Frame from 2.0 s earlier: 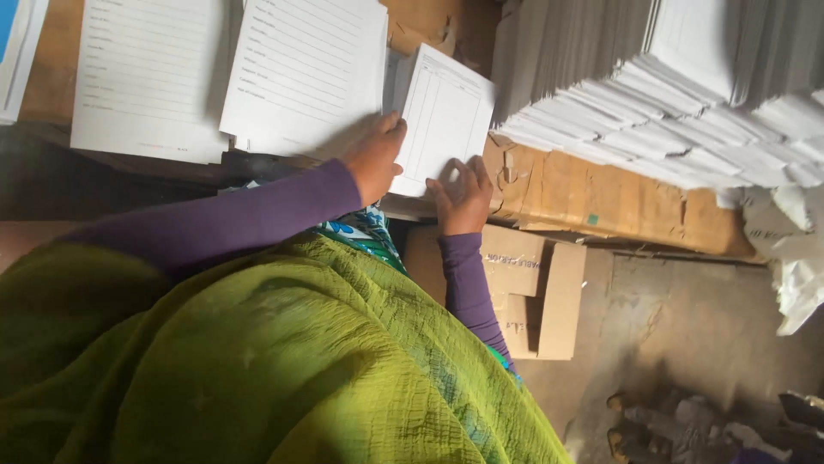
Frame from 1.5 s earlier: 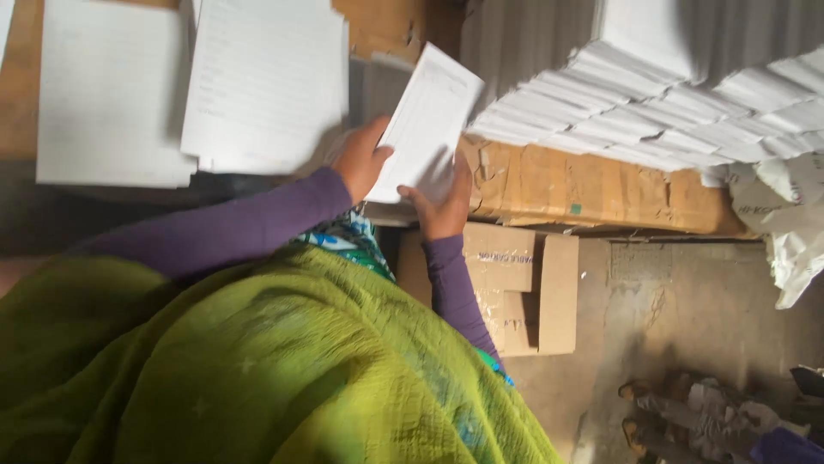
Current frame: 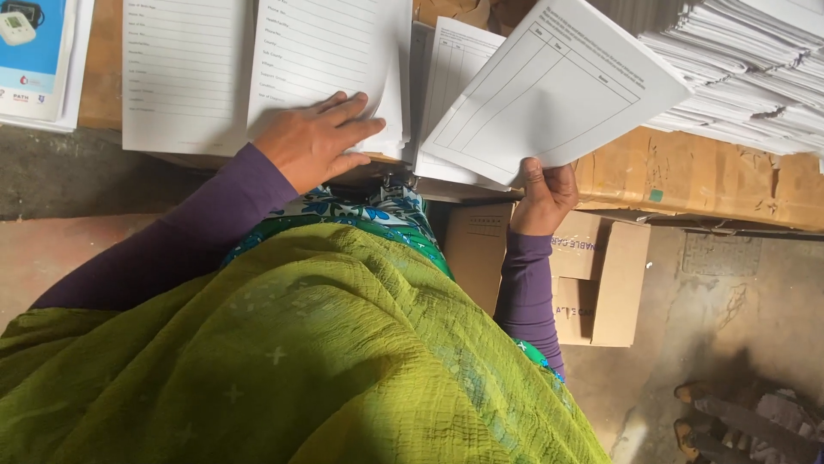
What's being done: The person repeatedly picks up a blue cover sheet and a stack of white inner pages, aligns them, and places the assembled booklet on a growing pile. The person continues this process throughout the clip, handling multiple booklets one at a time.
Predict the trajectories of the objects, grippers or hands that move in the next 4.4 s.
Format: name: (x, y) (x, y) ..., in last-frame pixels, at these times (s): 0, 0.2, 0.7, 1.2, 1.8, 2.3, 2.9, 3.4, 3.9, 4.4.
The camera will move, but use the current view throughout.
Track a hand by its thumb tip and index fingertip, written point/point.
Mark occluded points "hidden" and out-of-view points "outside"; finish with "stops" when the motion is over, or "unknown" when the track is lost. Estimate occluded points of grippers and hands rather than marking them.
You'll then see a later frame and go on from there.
white inner pages with table print: (554, 93) (550, 92) (452, 68) hidden hidden hidden hidden hidden hidden hidden
white inner pages with table print: (455, 77) (455, 77) (455, 77) (455, 77) (455, 77) (477, 101) (463, 188) (466, 181) (570, 96) (563, 97)
folded booklet section with lined form: (328, 64) (328, 64) (260, 44) (313, 62) (191, 68) stops
left hand: (368, 155)/(380, 123) (360, 144)/(378, 106) (220, 82)/(203, 45) (235, 125)/(265, 76) (159, 98)/(182, 70) (476, 124)/(456, 118) (421, 186)/(446, 170) (420, 191)/(412, 174) (371, 151)/(389, 106) (388, 137)/(390, 108)
right hand: (525, 158)/(542, 145) (520, 158)/(538, 144) (465, 142)/(484, 121) (358, 141)/(364, 99) (411, 145)/(463, 123) (434, 174)/(442, 154) (501, 161)/(492, 143) (508, 183)/(491, 152) (535, 156)/(558, 135) (528, 157)/(558, 135)

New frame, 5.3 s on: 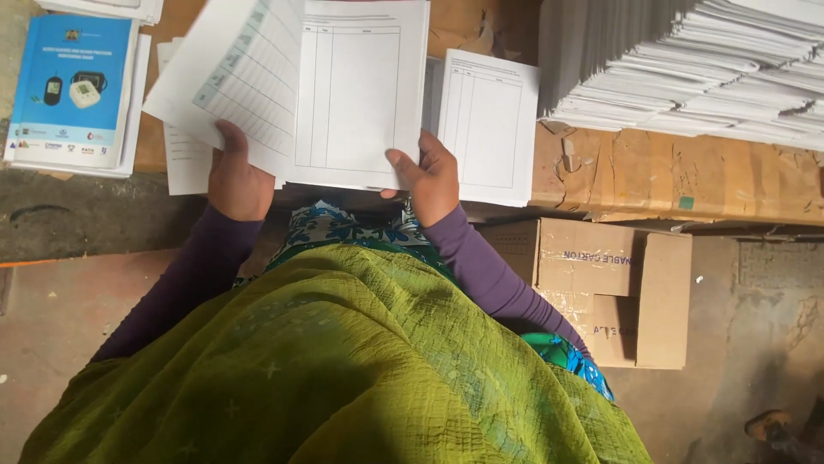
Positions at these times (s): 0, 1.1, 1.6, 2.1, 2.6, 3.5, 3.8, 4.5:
white inner pages with table print: (488, 126) (488, 126) (488, 126) (476, 120) (496, 117) (500, 195) (494, 192) (556, 93)
folded booklet section with lined form: (245, 84) (287, 107) (215, 107) (225, 110) stops
left hand: (220, 118)/(229, 93) (233, 127)/(233, 103) (195, 115)/(184, 91) (453, 144)/(447, 103) (475, 133)/(459, 96) (410, 166)/(436, 172) (409, 169)/(434, 167) (386, 171)/(412, 143)
right hand: (395, 150)/(400, 129) (368, 169)/(362, 140) (453, 159)/(471, 131) (469, 160)/(504, 130) (477, 168)/(514, 136) (526, 183)/(501, 149) (510, 182)/(493, 152) (535, 156)/(550, 138)

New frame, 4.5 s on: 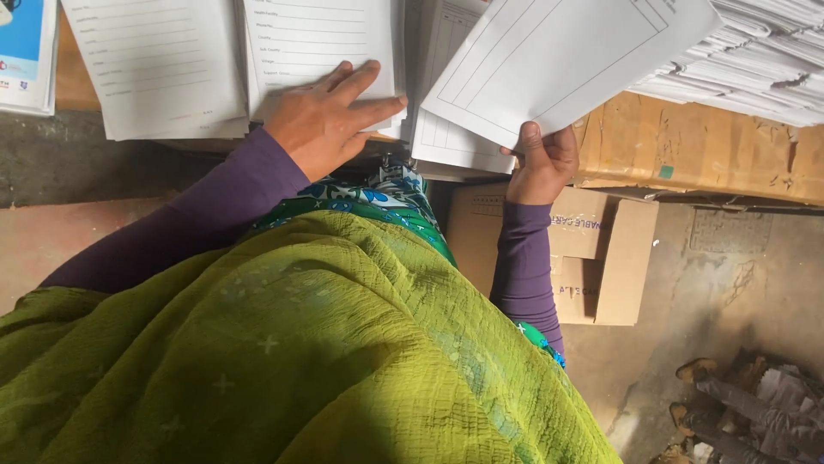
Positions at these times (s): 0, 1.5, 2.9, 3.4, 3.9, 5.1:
white inner pages with table print: (564, 54) (339, 45) hidden hidden hidden hidden
white inner pages with table print: (447, 52) (447, 52) (447, 52) (447, 52) (447, 52) (448, 126)
folded booklet section with lined form: (322, 45) (170, 22) (321, 37) (244, 61) (164, 49) (154, 49)
left hand: (367, 132)/(397, 101) (213, 97)/(187, 77) (265, 114)/(263, 47) (181, 72)/(120, 1) (122, 44)/(71, 2) (394, 122)/(411, 127)
right hand: (530, 124)/(548, 105) (377, 122)/(386, 91) (376, 127)/(376, 85) (354, 138)/(356, 100) (419, 118)/(458, 81) (469, 146)/(478, 133)

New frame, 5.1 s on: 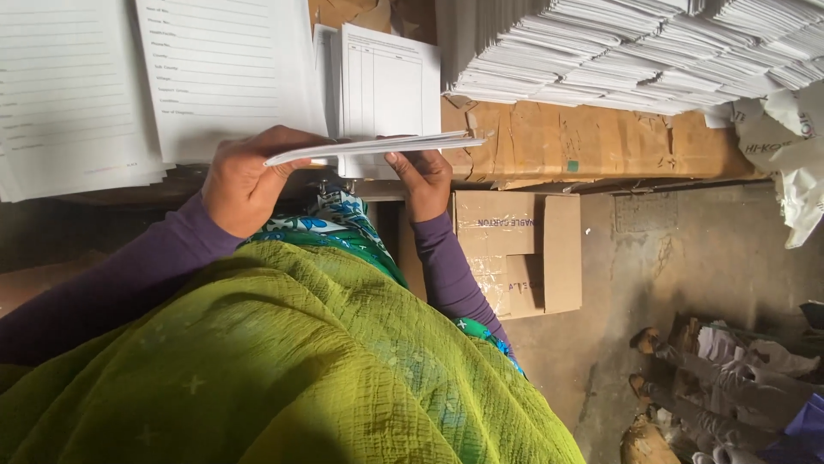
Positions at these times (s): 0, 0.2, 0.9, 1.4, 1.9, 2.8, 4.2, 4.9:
white inner pages with table print: (373, 147) (370, 140) (464, 77) (454, 82) (407, 80) (350, 75) hidden hidden
folded booklet section with lined form: (229, 71) (229, 71) (229, 71) (229, 71) (172, 75) (201, 91) (245, 125) (239, 129)
left hand: (306, 146)/(323, 149) (304, 146)/(312, 145) (292, 164)/(301, 123) (299, 161)/(298, 133) (135, 88)/(136, 70) (213, 132)/(202, 87) (303, 209)/(288, 151) (312, 186)/(312, 168)
right hand: (393, 162)/(400, 150) (391, 161)/(399, 149) (443, 138)/(451, 139) (434, 143)/(446, 132) (412, 148)/(426, 121) (319, 144)/(331, 111) (324, 150)/(326, 120) (316, 153)/(325, 118)

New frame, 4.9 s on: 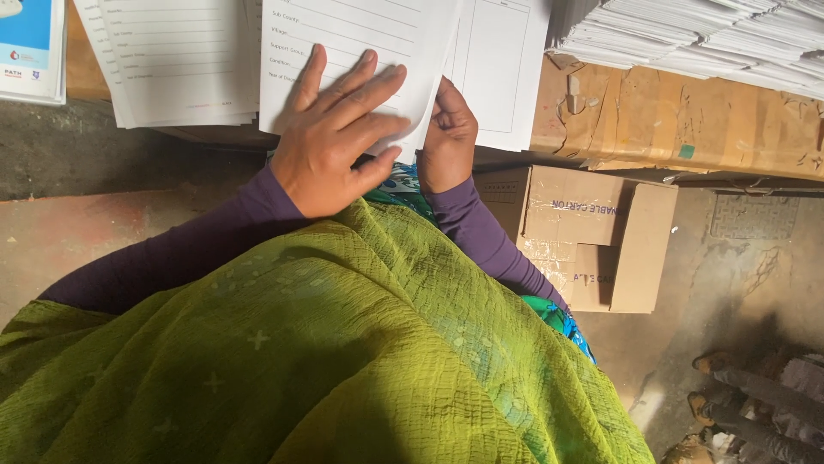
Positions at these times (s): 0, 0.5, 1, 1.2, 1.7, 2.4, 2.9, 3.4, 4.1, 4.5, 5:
white inner pages with table print: (496, 71) (496, 71) (496, 71) (496, 71) (496, 71) (496, 71) (496, 71) (496, 71) (498, 54) (517, 81) (522, 135)
folded booklet section with lined form: (358, 58) (363, 52) (367, 47) (373, 49) (359, 48) (381, 29) (187, 23) (162, 30) (176, 29) stops
left hand: (398, 143)/(400, 123) (374, 140)/(383, 74) (342, 129)/(354, 63) (301, 82)/(324, 62) (240, 34)/(278, 42) (349, 125)/(357, 88) (142, 6)/outside (136, 12)/outside (444, 62)/(450, 58) (402, 81)/(401, 80) (396, 95)/(425, 99)
right hand: (405, 106)/(420, 68) (408, 102)/(421, 66) (408, 112)/(422, 70) (408, 112)/(424, 73) (405, 111)/(423, 74) (413, 112)/(424, 77) (404, 105)/(407, 75) (428, 112)/(460, 67) (464, 122)/(484, 90) (490, 117)/(500, 107) (529, 147)/(483, 97)

